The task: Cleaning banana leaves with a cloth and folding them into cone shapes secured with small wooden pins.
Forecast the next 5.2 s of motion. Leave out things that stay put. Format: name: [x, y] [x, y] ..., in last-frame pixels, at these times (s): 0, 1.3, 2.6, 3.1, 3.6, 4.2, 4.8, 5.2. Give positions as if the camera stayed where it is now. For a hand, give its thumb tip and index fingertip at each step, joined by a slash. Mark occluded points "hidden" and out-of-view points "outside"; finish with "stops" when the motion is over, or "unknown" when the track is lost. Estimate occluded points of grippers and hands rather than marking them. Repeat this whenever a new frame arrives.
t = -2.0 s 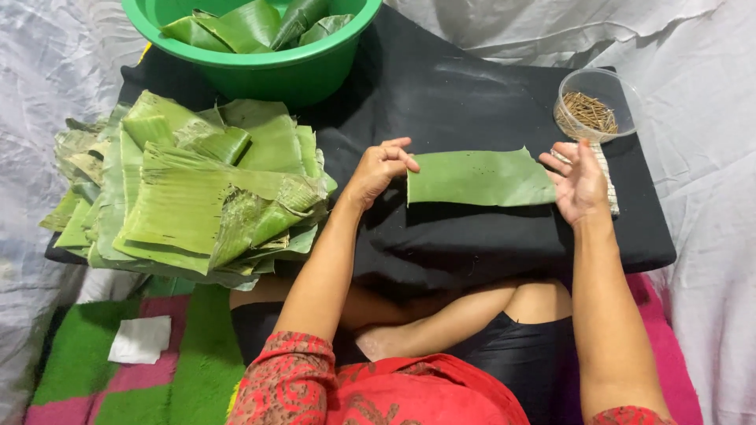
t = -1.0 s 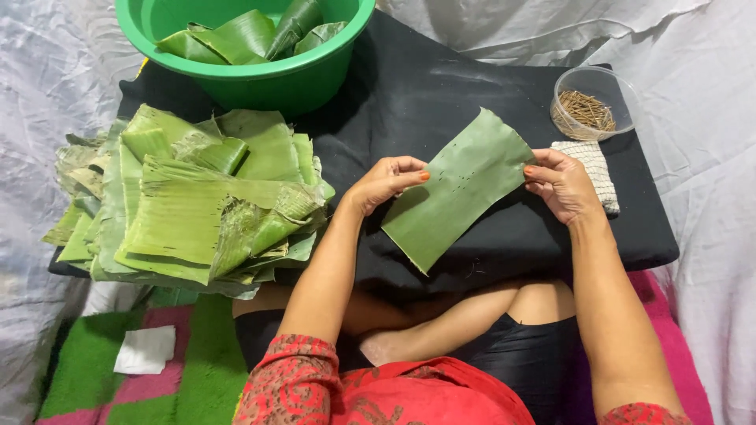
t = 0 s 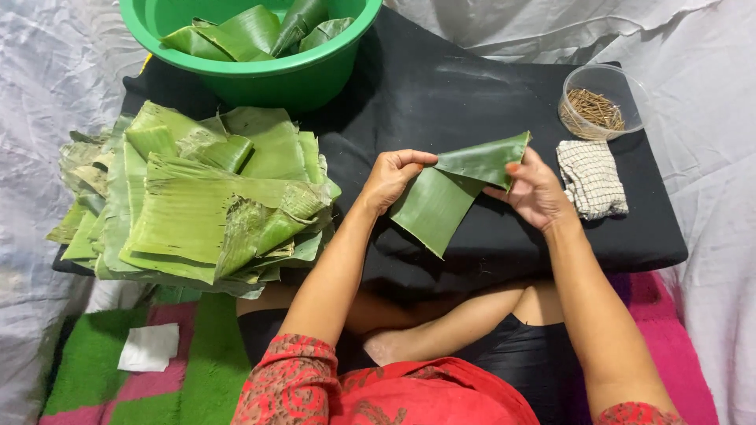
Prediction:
smooth green banana leaf piece: [461, 183] [469, 186] [459, 185] [465, 167] [463, 153] [462, 156] [460, 148] [449, 137]
left hand: [420, 169]/[435, 156] [436, 173]/[438, 154] [435, 170]/[437, 158] [438, 175]/[439, 147] [435, 178]/[444, 146] [438, 186]/[449, 155] [445, 173]/[448, 147] [438, 172]/[424, 146]
right hand: [507, 165]/[506, 140] [497, 156]/[489, 141] [490, 169]/[484, 139] [490, 168]/[490, 150] [485, 157]/[503, 116] [471, 165]/[471, 157] [468, 158]/[477, 123] [458, 169]/[461, 149]

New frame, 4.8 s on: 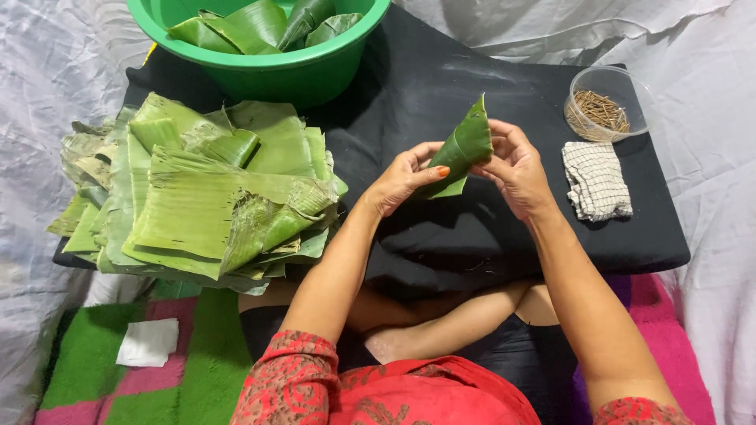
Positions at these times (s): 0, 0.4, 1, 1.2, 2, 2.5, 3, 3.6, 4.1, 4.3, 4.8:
smooth green banana leaf piece: [463, 146] [452, 135] [460, 144] [460, 152] [441, 151] [438, 155] [500, 138] [592, 107] [595, 101] [594, 101] [588, 101]
left hand: [448, 171]/[451, 145] [440, 170]/[426, 144] [445, 156]/[451, 132] [453, 171]/[451, 135] [449, 167]/[428, 150] [447, 173]/[446, 133] [490, 146]/[495, 127] [581, 111]/[589, 93] [576, 102]/[584, 90] [576, 102]/[581, 91] [572, 102]/[576, 90]
right hand: [472, 157]/[481, 121] [461, 167]/[464, 147] [474, 149]/[486, 143] [474, 151]/[478, 153] [456, 173]/[461, 141] [467, 174]/[467, 158] [530, 145]/[533, 133] [628, 112]/[629, 101] [631, 122]/[629, 118] [620, 129]/[616, 127] [611, 122]/[621, 124]

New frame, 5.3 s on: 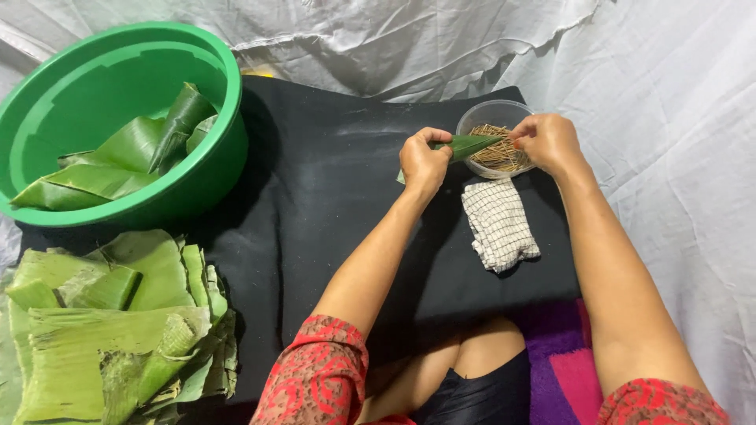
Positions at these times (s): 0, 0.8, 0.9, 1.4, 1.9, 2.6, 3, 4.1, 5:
smooth green banana leaf piece: [464, 146] [460, 141] [463, 142] [465, 141] [474, 129] [451, 128] [421, 130] [290, 185] [100, 118]
small wooden pin: [510, 139] [464, 146] [464, 147] [462, 150] [461, 142] [442, 129] [411, 129] hidden hidden
left hand: [448, 151]/[450, 138] [454, 155]/[459, 147] [455, 156]/[461, 149] [447, 139]/[444, 128] [449, 142]/[450, 121] [441, 144]/[448, 108] [402, 135]/[359, 133] [211, 185]/[213, 189] outside
right hand: [519, 145]/[513, 142] [470, 156]/[468, 152] [470, 157]/[467, 153] [466, 156]/[464, 149] [466, 145]/[469, 139] [491, 139]/[492, 128] [472, 153]/[473, 146] [322, 213]/[323, 203] [116, 150]/[111, 114]

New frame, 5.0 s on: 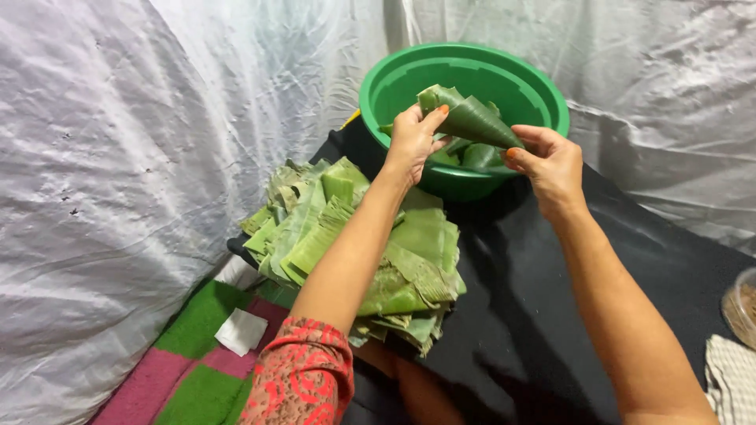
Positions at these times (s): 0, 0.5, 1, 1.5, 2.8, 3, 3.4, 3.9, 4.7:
smooth green banana leaf piece: [471, 120] [458, 121] [451, 134] [470, 146] stops
torn pale banana leaf piece: [360, 254] [360, 254] [360, 254] [360, 254] [371, 236] [378, 217] [441, 217] [527, 254] [631, 307]
left hand: [450, 105]/[446, 100] [449, 113]/[448, 111] [438, 144]/[438, 133] [393, 148]/[398, 118] [332, 221]/[324, 199] [322, 200]/[326, 198] [364, 199]/[362, 192] [462, 228]/[466, 203] [545, 290]/[563, 256]
right hand: [508, 152]/[519, 129] [463, 152]/[465, 138] [458, 150]/[453, 129] [462, 140]/[452, 110] [428, 247]/[414, 246] [448, 251]/[454, 223] [507, 254]/[518, 230] [598, 298]/[614, 275] [727, 354]/[753, 329]

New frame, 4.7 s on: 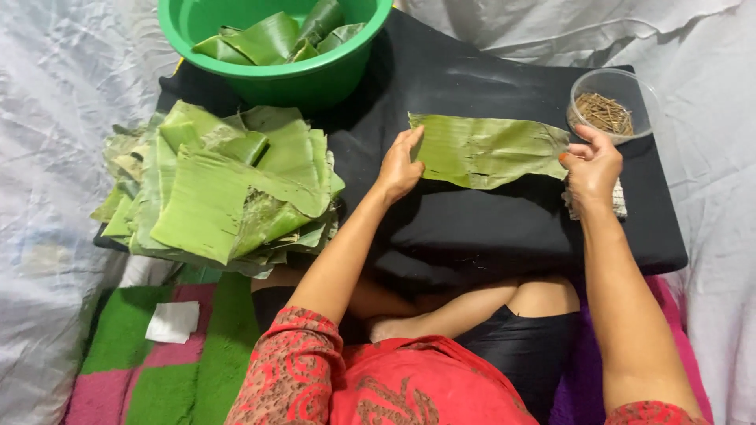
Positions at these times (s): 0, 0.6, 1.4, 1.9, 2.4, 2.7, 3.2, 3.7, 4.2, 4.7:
white checkered cloth: [612, 201] [603, 177] [434, 132] [523, 144] [462, 145] [523, 144] [480, 143] [441, 146] [510, 139] [491, 148]
left hand: [415, 166]/[421, 128] [421, 176]/[419, 131] [414, 170]/[417, 139] [416, 171]/[419, 138] [416, 173]/[419, 140] stops
right hand: [564, 158]/[577, 128] [560, 167]/[556, 162] [445, 158]/[437, 128] [525, 172]/[521, 150] [469, 173]/[457, 152] [522, 171]/[516, 152] [484, 171]/[474, 151] [441, 174]/[432, 154] [505, 163]/[500, 145] [489, 173]/[484, 153]

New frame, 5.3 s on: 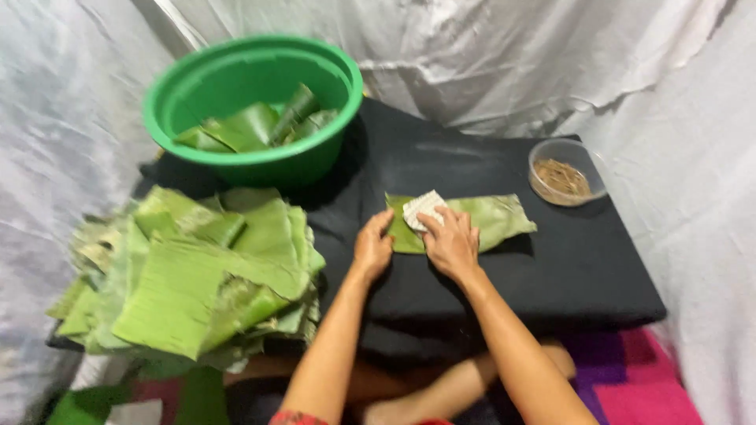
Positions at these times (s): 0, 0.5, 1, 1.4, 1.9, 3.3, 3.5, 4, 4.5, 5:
white checkered cloth: [423, 210] [448, 204] [487, 205] [428, 214] [496, 205] [422, 212] [474, 207] [477, 199] [465, 206] [416, 213]
right hand: [428, 235]/[418, 219] [450, 227]/[443, 213] [487, 230]/[481, 212] [431, 239]/[421, 224] [496, 228]/[490, 214] [429, 238]/[419, 216] [480, 231]/[469, 210] [484, 225]/[471, 201] [469, 231]/[462, 212] [422, 234]/[410, 219]

